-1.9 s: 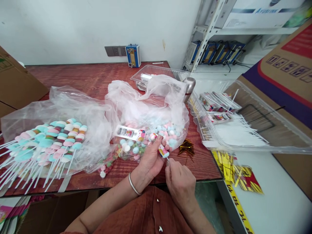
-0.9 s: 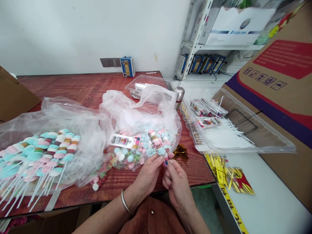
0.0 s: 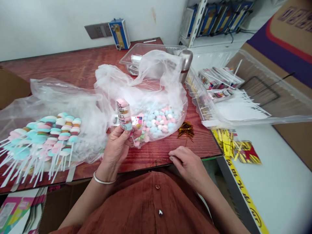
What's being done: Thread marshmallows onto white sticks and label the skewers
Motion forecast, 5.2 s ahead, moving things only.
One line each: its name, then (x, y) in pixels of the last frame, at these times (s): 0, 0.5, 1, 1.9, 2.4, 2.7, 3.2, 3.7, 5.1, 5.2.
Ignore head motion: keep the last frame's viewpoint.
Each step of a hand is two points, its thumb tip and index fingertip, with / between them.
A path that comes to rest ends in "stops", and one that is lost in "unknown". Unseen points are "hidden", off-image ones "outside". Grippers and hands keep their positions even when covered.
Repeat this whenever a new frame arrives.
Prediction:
marshmallow skewer in printed wrapper: (124, 116) (151, 143) (175, 136) (174, 124) (167, 121) (174, 125) (167, 121) (165, 132) hidden hidden
gold twist tie: hidden hidden hidden (162, 134) (161, 133) (162, 135) (162, 134) (165, 146) hidden hidden
left hand: (132, 130)/(131, 127) (136, 147)/(139, 149) (161, 147)/(167, 140) (160, 136)/(163, 133) (163, 132)/(163, 137) (160, 137)/(166, 132) (164, 133)/(167, 141) (164, 138)/(172, 130) unknown
right hand: (172, 155)/(170, 157) (170, 145)/(170, 151) (167, 145)/(163, 150) (166, 136)/(166, 140) (164, 134)/(165, 139) (168, 137)/(169, 143) (165, 135)/(164, 142) (168, 146)/(172, 155) (140, 120)/(139, 120) (139, 120)/(139, 120)

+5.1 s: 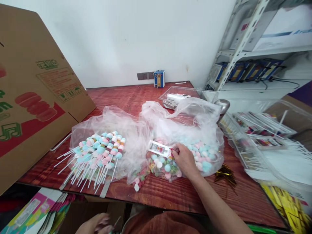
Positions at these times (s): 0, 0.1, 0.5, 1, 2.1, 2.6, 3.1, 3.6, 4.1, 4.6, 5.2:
pastel marshmallow skewer: (121, 148) (121, 148) (121, 148) (121, 148) (121, 148) (120, 147) (163, 154) (210, 187) (207, 193) (201, 187) (195, 183)
clear printed candy wrapper: (160, 150) (162, 149) (164, 143) (178, 156) (175, 169) (169, 167) (173, 166) (178, 165) (177, 164) (182, 166) (187, 166)
right hand: (174, 150)/(173, 150) (173, 150)/(172, 150) (177, 144)/(172, 146) (191, 161)/(192, 167) (188, 180)/(185, 175) (105, 166)/(107, 169) (179, 183)/(173, 176) (249, 231)/(236, 215) outside/(237, 222) (233, 229)/(222, 232) (218, 216)/(215, 222)

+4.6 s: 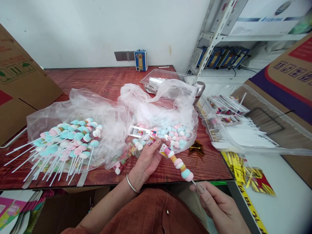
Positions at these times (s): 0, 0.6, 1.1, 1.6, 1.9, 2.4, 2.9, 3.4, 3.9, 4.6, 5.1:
pastel marshmallow skewer: (176, 161) (172, 159) (168, 157) (168, 156) (167, 153) (168, 152) (168, 150) (168, 147) (168, 148) (166, 144) (168, 136)
clear printed candy wrapper: (157, 144) (160, 144) (160, 143) (162, 143) (163, 144) (162, 142) (165, 142) (164, 139) (166, 141) (167, 141) (169, 136)
left hand: (161, 139)/(161, 139) (168, 139)/(166, 140) (164, 137)/(165, 142) (165, 136)/(166, 141) (168, 137)/(169, 142) (166, 137)/(170, 140) (169, 137)/(171, 142) (167, 136)/(170, 136) (171, 136)/(172, 140) (168, 134)/(172, 139) (179, 143)/(181, 150)
right hand: (197, 187)/(190, 191) (187, 180)/(185, 186) (180, 181)/(178, 184) (180, 176)/(177, 182) (178, 171)/(176, 178) (181, 167)/(178, 178) (178, 167)/(175, 177) (177, 163)/(174, 169) (181, 164)/(179, 175) (178, 165)/(175, 173) (179, 160)/(173, 160)

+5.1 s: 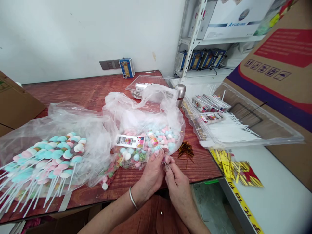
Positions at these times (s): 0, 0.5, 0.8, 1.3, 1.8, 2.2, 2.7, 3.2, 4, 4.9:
pastel marshmallow skewer: (154, 141) (162, 145) (160, 146) (157, 146) (162, 148) (175, 156) (178, 150) (172, 143) (161, 186) hidden
clear printed candy wrapper: (154, 141) (162, 145) (160, 146) (157, 146) (162, 148) (175, 156) (178, 150) (172, 143) (161, 186) hidden
gold twist tie: hidden hidden hidden hidden hidden (175, 156) (166, 156) (167, 155) (169, 162) hidden
left hand: (163, 148)/(166, 154) (169, 159)/(173, 159) (169, 159)/(171, 159) (162, 159)/(163, 160) (156, 159)/(155, 167) (159, 161)/(166, 160) (163, 158)/(167, 155) (169, 155)/(169, 156) (167, 164)/(174, 172) (176, 189)/(190, 176)
right hand: (166, 166)/(161, 166) (170, 161)/(170, 169) (169, 164)/(167, 168) (180, 169)/(177, 170) (188, 165)/(186, 167) (180, 163)/(177, 166) (169, 159)/(167, 162) (172, 156)/(170, 158) (173, 163)/(174, 169) (172, 166)/(169, 168)

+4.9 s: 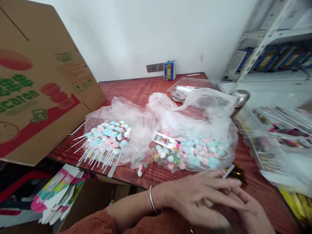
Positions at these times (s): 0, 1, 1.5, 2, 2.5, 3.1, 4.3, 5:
clear printed candy wrapper: (167, 142) (167, 142) (192, 152) (193, 157) (191, 156) (188, 157) (187, 157) (185, 159)
right hand: (219, 186)/(212, 186) (179, 140)/(176, 139) (211, 156)/(207, 148) (213, 162)/(216, 178) (221, 170)/(212, 164) (205, 166)/(204, 162) (187, 179)/(185, 164) (105, 145)/(103, 148)

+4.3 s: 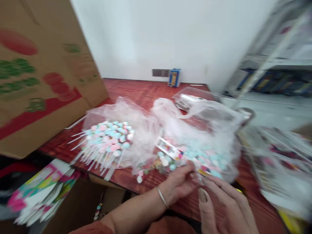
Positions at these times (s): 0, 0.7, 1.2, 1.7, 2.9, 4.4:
clear printed candy wrapper: (196, 169) (191, 169) (190, 163) (189, 163) (190, 164) (195, 165)
pastel marshmallow skewer: hidden (114, 135) (236, 192) (221, 197) (200, 180) (198, 171)
right hand: (194, 192)/(194, 176) (106, 147)/(104, 149) outside/(254, 226) outside (216, 217)/(211, 221) (211, 195)/(203, 203)

